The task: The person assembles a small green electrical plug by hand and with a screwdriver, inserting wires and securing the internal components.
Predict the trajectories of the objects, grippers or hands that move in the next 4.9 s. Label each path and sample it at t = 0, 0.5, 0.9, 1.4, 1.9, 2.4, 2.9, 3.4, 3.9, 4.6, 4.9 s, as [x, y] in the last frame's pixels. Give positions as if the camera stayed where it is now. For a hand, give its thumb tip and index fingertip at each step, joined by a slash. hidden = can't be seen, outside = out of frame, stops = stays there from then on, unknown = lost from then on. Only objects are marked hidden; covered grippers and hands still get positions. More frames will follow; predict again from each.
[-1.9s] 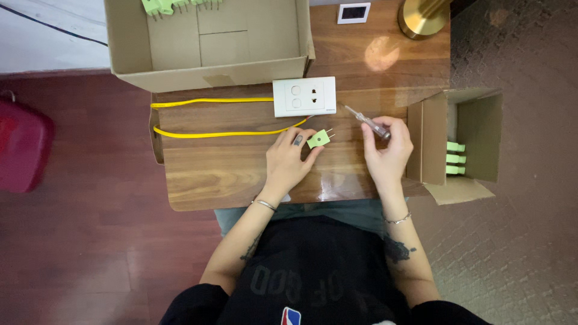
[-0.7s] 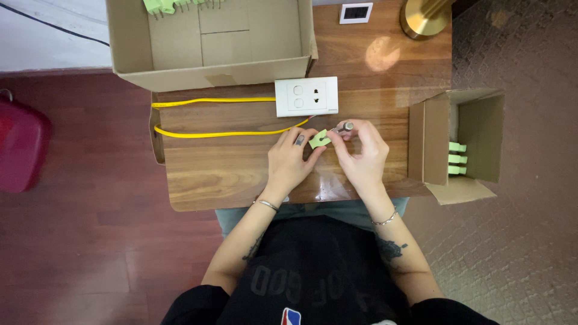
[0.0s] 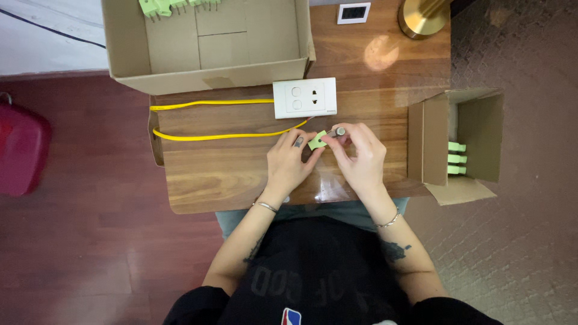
right hand: [324, 135]/[333, 129] [330, 137]/[323, 138] [320, 142]/[328, 128] [330, 132]/[314, 126] [324, 143]/[323, 135] [318, 151]/[327, 138] [322, 146]/[322, 121] [325, 141]/[318, 133] [314, 149]/[327, 138] [314, 153]/[324, 135] [325, 140]/[316, 132]

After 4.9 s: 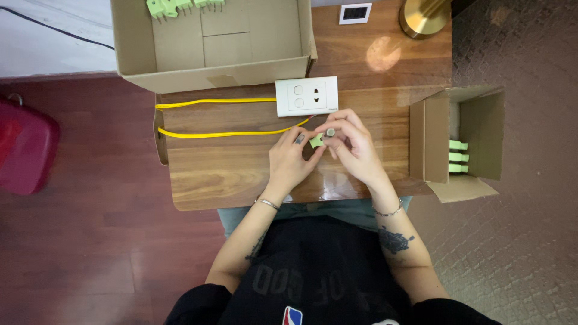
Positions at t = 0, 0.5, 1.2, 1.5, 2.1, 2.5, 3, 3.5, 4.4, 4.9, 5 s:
clear-handled screwdriver: [327, 135] [333, 136] [329, 137] [331, 139] [331, 134] [333, 134] [383, 109] [371, 99] stops
metal plug prong: hidden hidden hidden hidden hidden hidden [331, 130] [332, 130] [332, 134] [331, 143] [330, 144]
metal plug prong: hidden hidden hidden hidden hidden hidden [334, 136] [334, 135] [334, 140] [331, 151] [330, 150]
left hand: [322, 148]/[317, 136] [321, 147]/[317, 136] [321, 149]/[317, 136] [323, 149]/[317, 136] [323, 148]/[317, 135] [323, 148]/[317, 135] [323, 149]/[317, 135] [323, 149]/[317, 135] [322, 152]/[318, 137] [315, 160]/[316, 140] [315, 159]/[316, 141]
right hand: [326, 136]/[318, 128] [317, 145]/[330, 127] [318, 147]/[319, 121] [315, 149]/[327, 134] [323, 139]/[326, 128] [325, 137]/[328, 128] [381, 111]/[392, 115] [369, 114]/[372, 111] [342, 129]/[339, 124] [330, 145]/[331, 135] [326, 151]/[328, 137]

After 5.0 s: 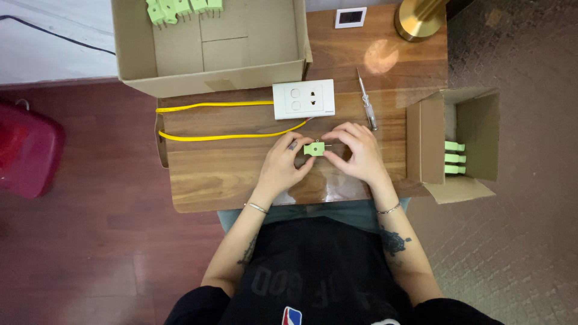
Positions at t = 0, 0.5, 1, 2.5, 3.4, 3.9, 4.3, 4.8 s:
green plug cover: [314, 149] [315, 149] [316, 149] [322, 134] [330, 128] stops
right hand: [322, 152]/[324, 139] [320, 156]/[323, 143] [321, 157]/[322, 143] [333, 136]/[325, 132] [340, 130]/[332, 126] [333, 135]/[330, 128] [336, 133]/[332, 127] [330, 147]/[330, 145]

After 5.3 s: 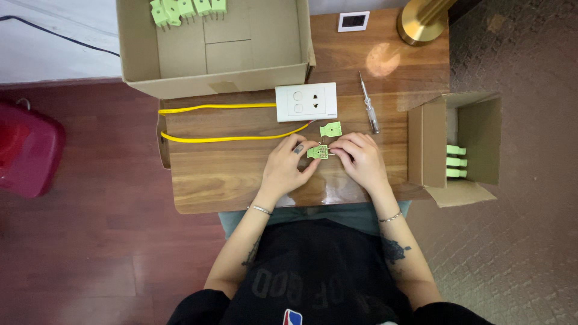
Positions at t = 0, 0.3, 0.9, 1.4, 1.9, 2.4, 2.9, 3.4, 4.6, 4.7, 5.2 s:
left hand: [316, 162]/[316, 147] [317, 162]/[316, 147] [317, 162]/[317, 148] [317, 161]/[317, 147] [317, 162]/[317, 147] [317, 161]/[317, 147] [317, 161]/[317, 147] [317, 160]/[317, 147] [307, 148]/[309, 137] [298, 141]/[305, 133] [299, 139]/[299, 137]
right hand: [332, 149]/[332, 149] [333, 148]/[332, 148] [339, 142]/[340, 143] [340, 142]/[339, 141] [330, 157]/[332, 155] [330, 157]/[333, 155] [333, 155]/[333, 155] [337, 147]/[338, 147] [324, 159]/[326, 145] stops

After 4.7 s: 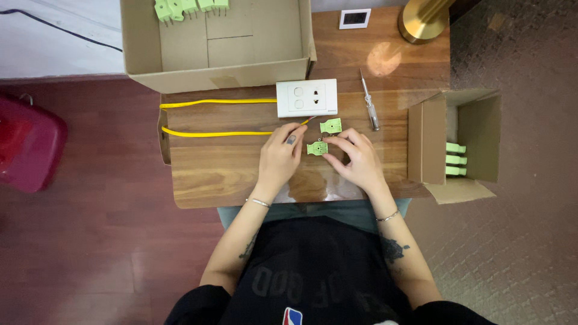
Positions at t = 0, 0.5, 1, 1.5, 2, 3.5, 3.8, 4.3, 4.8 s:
yellow cable: [238, 134] [237, 140] stops
left hand: [298, 136]/[305, 129] [299, 135]/[299, 133] [300, 152]/[301, 151] [301, 150]/[302, 150] [301, 151]/[305, 149] [305, 148]/[304, 149] stops
right hand: [323, 154]/[325, 140] [324, 155]/[325, 141] [324, 154]/[324, 140] [324, 154]/[324, 141] [324, 154]/[325, 141] [324, 152]/[324, 139] [323, 152]/[324, 140] [326, 159]/[326, 142] [364, 312]/[353, 314]

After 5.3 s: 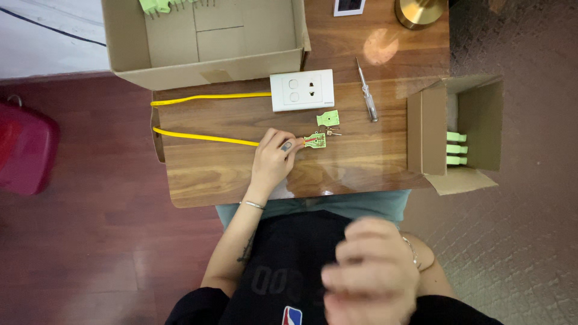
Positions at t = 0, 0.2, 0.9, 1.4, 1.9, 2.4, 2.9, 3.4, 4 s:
metal plug prong: [334, 134] [334, 134] [334, 133] [332, 132] [328, 138] [325, 143] stops
right hand: [325, 309]/[329, 310] [312, 172]/[307, 169] [340, 135]/[340, 134] [338, 135]/[339, 133] [335, 137]/[334, 136] [331, 142]/[330, 142] stops

